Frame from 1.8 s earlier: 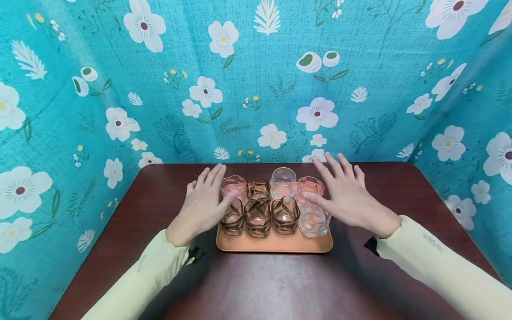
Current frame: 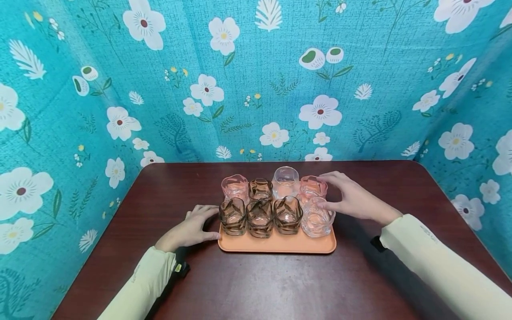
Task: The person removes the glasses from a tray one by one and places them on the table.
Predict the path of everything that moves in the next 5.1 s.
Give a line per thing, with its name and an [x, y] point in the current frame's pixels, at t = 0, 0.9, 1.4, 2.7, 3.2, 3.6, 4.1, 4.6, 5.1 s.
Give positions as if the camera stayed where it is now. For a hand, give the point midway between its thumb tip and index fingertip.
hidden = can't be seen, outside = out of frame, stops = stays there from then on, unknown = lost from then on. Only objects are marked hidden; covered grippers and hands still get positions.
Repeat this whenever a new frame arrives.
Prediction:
clear faceted glass: [318, 218] [318, 218] [318, 218] [318, 220] [320, 219] [334, 214] [351, 205] [354, 194] [350, 186]
right hand: [323, 192] [324, 213] [324, 214] [323, 217] [325, 215] [340, 210] [359, 200] [361, 188] [356, 179]

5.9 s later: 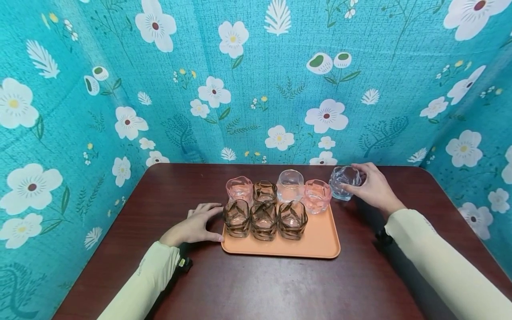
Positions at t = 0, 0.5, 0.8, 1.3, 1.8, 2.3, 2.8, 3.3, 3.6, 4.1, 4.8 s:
right hand: [352, 176] [348, 174] [347, 173] [348, 169] [346, 169] [347, 163] [342, 171] [325, 190] [319, 205] [309, 218] [298, 216]

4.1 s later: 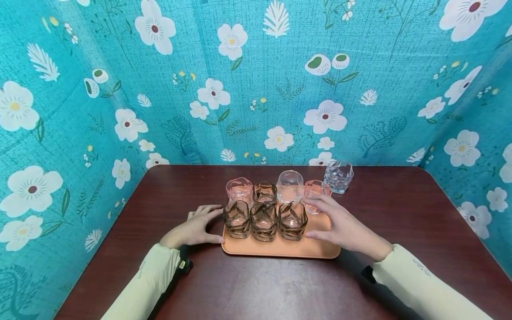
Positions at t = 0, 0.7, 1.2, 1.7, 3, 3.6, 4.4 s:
brown faceted glass: [292, 221] [292, 221] [292, 221] [292, 221] [327, 214] [365, 210] [366, 205]
right hand: [309, 218] [297, 216] [296, 215] [296, 215] [331, 207] [370, 205] [372, 198]

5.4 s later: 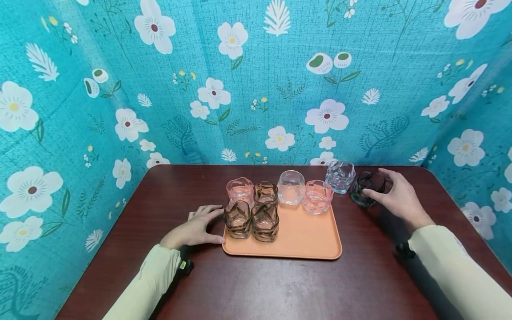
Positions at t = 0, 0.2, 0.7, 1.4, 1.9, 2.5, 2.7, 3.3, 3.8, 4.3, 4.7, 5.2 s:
brown faceted glass: [369, 189] [369, 185] [369, 181] stops
right hand: [378, 180] [379, 177] [377, 173] [375, 169] [360, 173] [318, 200] [308, 205] [278, 217] [270, 217] [267, 218] [267, 220] [272, 221]

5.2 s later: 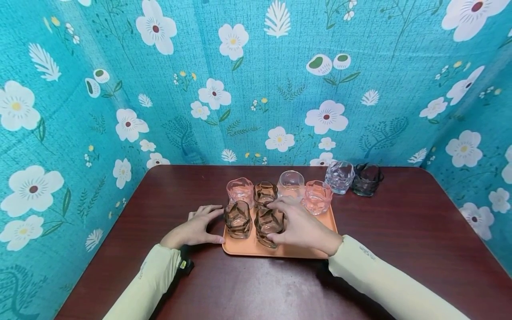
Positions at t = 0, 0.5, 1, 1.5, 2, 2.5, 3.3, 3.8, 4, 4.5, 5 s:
brown faceted glass: [270, 227] [301, 219] [340, 219] [364, 215] [358, 208] [349, 201] [347, 197] stops
right hand: [272, 221] [305, 214] [344, 214] [369, 209] [363, 202] [356, 195] [355, 190] [355, 188] [348, 191] [321, 202] [294, 210]

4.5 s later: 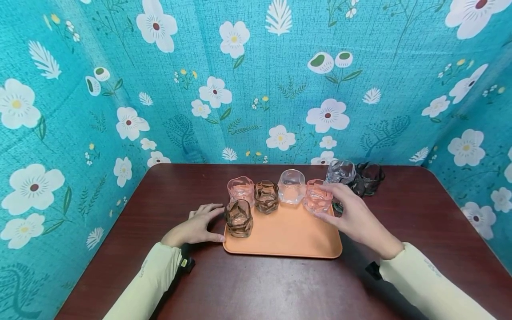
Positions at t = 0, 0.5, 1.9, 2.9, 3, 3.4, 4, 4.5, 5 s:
brown faceted glass: [238, 218] [238, 218] [239, 218] [239, 221] [240, 221] [247, 224] [286, 213] [336, 207] [378, 218]
right hand: [322, 201] [295, 209] [242, 218] [241, 216] [242, 217] [249, 218] [288, 206] [340, 202] [386, 209]

